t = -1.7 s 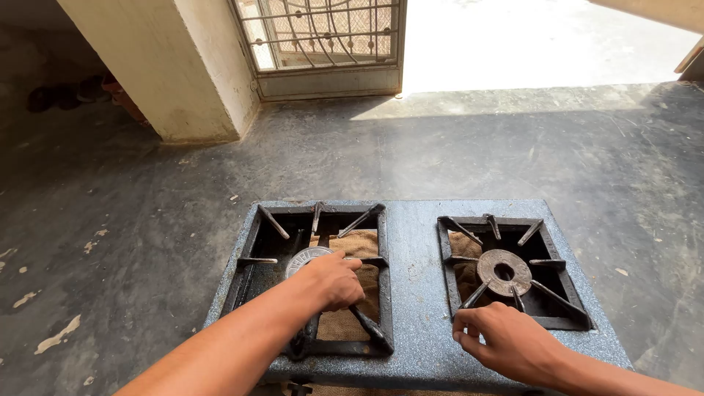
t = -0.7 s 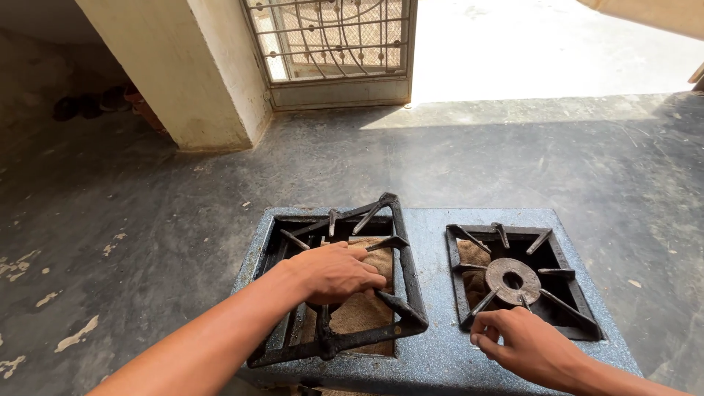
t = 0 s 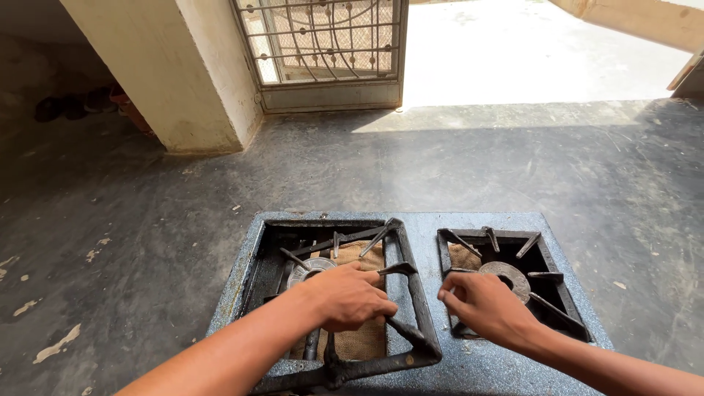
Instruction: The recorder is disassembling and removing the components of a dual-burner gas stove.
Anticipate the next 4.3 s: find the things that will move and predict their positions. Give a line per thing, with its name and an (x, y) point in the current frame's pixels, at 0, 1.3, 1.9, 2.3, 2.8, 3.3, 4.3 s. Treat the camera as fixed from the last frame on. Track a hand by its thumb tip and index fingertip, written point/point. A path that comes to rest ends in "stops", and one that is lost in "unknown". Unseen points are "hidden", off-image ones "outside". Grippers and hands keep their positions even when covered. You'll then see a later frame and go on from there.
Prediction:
left hand: (384, 324)/(378, 318) (388, 332)/(391, 302) (300, 344)/(287, 338) (305, 333)/(293, 328) (301, 330)/(296, 325) (312, 329)/(301, 319) (128, 352)/(119, 352)
right hand: (436, 294)/(444, 301) (414, 281)/(414, 268) (403, 291)/(402, 275) (386, 280)/(392, 280) (383, 278)/(388, 283) (385, 281)/(388, 281) (569, 249)/(566, 254)

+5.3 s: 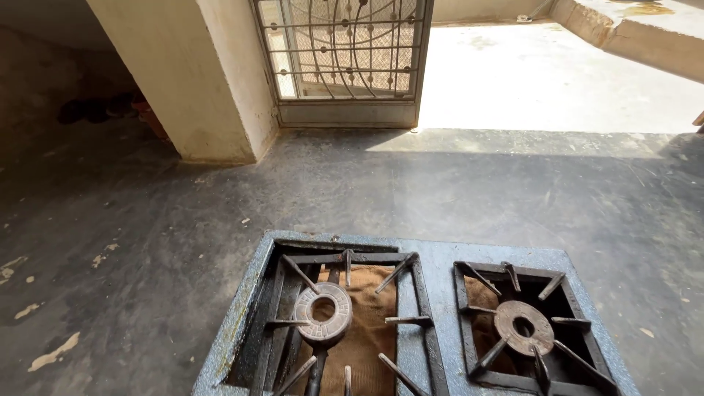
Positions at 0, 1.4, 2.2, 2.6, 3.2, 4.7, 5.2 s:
large black square stove grate: (349, 333) (355, 343) (361, 346) (359, 346) (362, 345) (371, 336) (370, 337)
left hand: outside (308, 372)/(311, 363) (322, 377)/(311, 365) (318, 377)/(310, 370) (323, 375)/(314, 365) (326, 347)/(315, 344) (321, 348)/(315, 347)
right hand: (430, 369)/(422, 340) (417, 325)/(414, 327) (415, 333)/(415, 331) (403, 332)/(409, 330) (404, 330)/(411, 333) (410, 323)/(421, 332) (488, 325)/(488, 228)

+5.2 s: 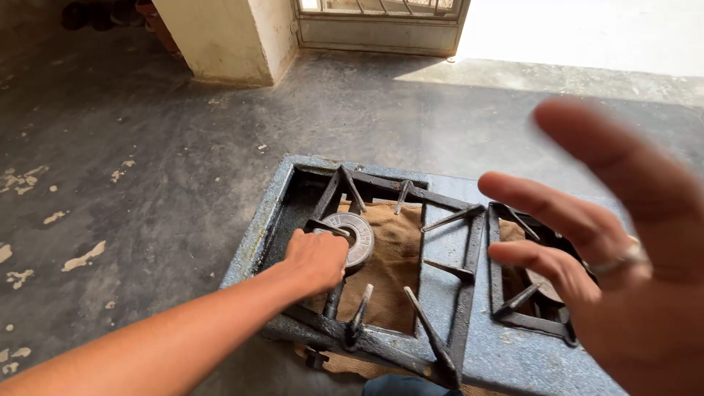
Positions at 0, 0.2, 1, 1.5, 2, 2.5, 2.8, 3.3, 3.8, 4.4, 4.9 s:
large black square stove grate: (384, 264) (381, 262) (383, 258) (383, 259) (383, 256) (386, 251) (383, 260) (384, 262) (386, 248) (374, 243) (392, 240)
left hand: (334, 271)/(328, 269) (333, 268)/(328, 267) (339, 270)/(332, 260) (336, 268)/(332, 260) (338, 262)/(333, 253) (335, 259)/(332, 253) (334, 266)/(333, 257) (330, 269)/(330, 255) (337, 253)/(331, 250) (326, 236)/(319, 232) (339, 232)/(332, 232)
right hand: (540, 247)/(572, 128) (543, 236)/(629, 78) (550, 273)/(594, 177) (443, 292)/(438, 186) (424, 283)/(425, 244) (427, 256)/(431, 262) (432, 259)/(434, 262) (424, 263)/(428, 268) (418, 244)/(437, 264) (419, 225)/(436, 248) (438, 219)/(459, 242)

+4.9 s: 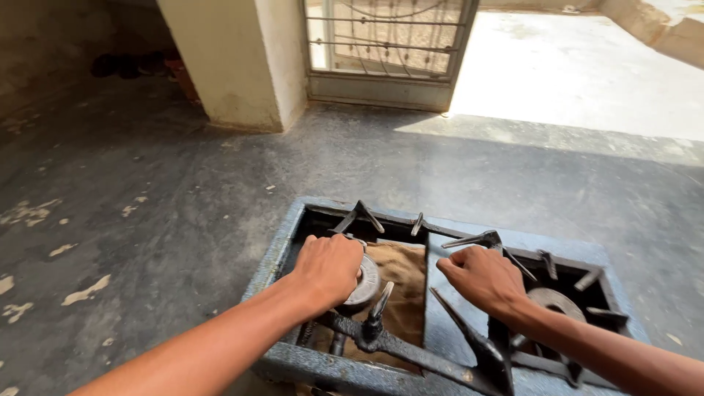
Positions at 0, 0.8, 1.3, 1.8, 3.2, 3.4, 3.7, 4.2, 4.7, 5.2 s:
large black square stove grate: (399, 282) (664, 332) outside outside outside stops
small black square stove grate: (559, 312) (559, 312) (559, 312) (559, 312) (559, 312) (559, 312) (559, 312) (559, 312) (563, 318) (537, 319)
left hand: (350, 271)/(343, 270) (565, 297)/(542, 274) (436, 304)/(429, 281) (402, 304)/(398, 287) (381, 306)/(374, 294) (382, 308)/(373, 295) (382, 307)/(376, 294) (424, 301)/(423, 288) (429, 303)/(426, 293) (431, 311)/(426, 297)
right hand: (444, 264)/(464, 287) (680, 317)/(680, 327) outside outside outside outside outside (547, 328)/(550, 307) (531, 340)/(515, 322) (507, 332)/(499, 323)

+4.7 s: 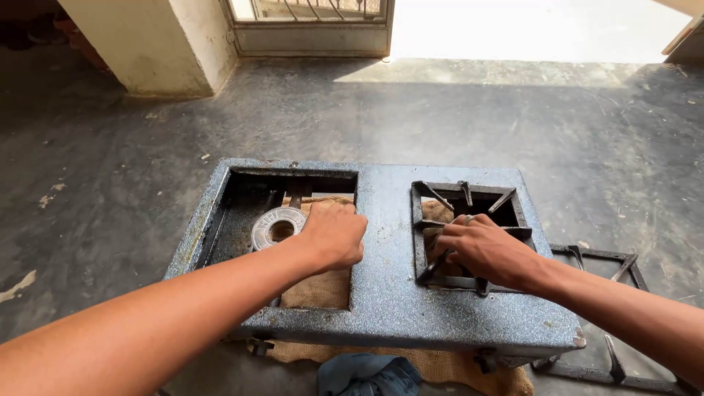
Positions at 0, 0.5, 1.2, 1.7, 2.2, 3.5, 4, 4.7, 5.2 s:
small black square stove grate: (474, 235) (453, 240) (428, 253) (424, 258) (415, 259) (407, 262) (406, 261) (407, 236) (412, 219)
left hand: (353, 242)/(351, 234) (356, 249)/(352, 238) (379, 268)/(367, 259) (380, 279)/(363, 269) (357, 231)/(359, 222) (360, 317)/(350, 302) (359, 318)/(353, 300) (347, 236)/(337, 245) (356, 173)/(343, 207)
right hand: (449, 259)/(436, 246) (428, 257)/(423, 250) (447, 234)/(446, 209) (465, 233)/(462, 225) (462, 265)/(465, 258) (458, 294)/(458, 282) (458, 306)/(461, 295) (465, 231)/(475, 256) (466, 193)/(485, 219)

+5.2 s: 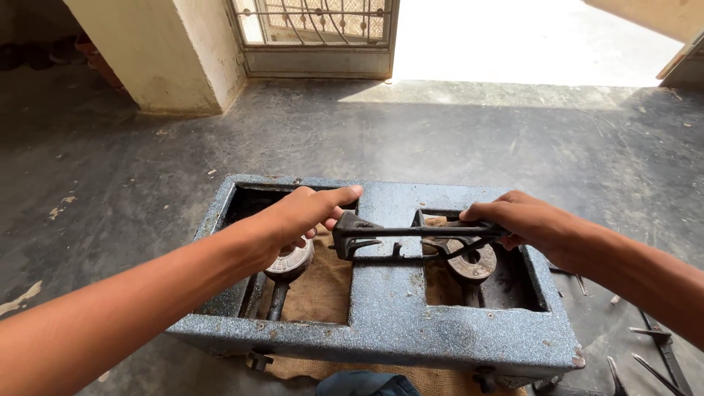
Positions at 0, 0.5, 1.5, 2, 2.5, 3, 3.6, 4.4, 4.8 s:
small black square stove grate: (411, 240) (414, 238) (412, 227) (415, 218) (413, 214) (419, 220) (420, 230) (412, 250) (485, 253)
left hand: (357, 195)/(343, 228) (384, 235)/(380, 231) (366, 178)/(378, 182) (374, 164)/(385, 166) (371, 158)/(382, 166) (372, 161)/(387, 165) (372, 169)/(386, 174) (331, 193)/(333, 193) (308, 239)/(320, 204)
right hand: (465, 215)/(483, 240) (463, 216)/(482, 239) (493, 217)/(489, 232) (464, 256)/(468, 235) (487, 208)/(452, 217) (486, 203)/(458, 222) (446, 242)/(447, 263) (435, 238)/(452, 256) (511, 242)/(510, 272)

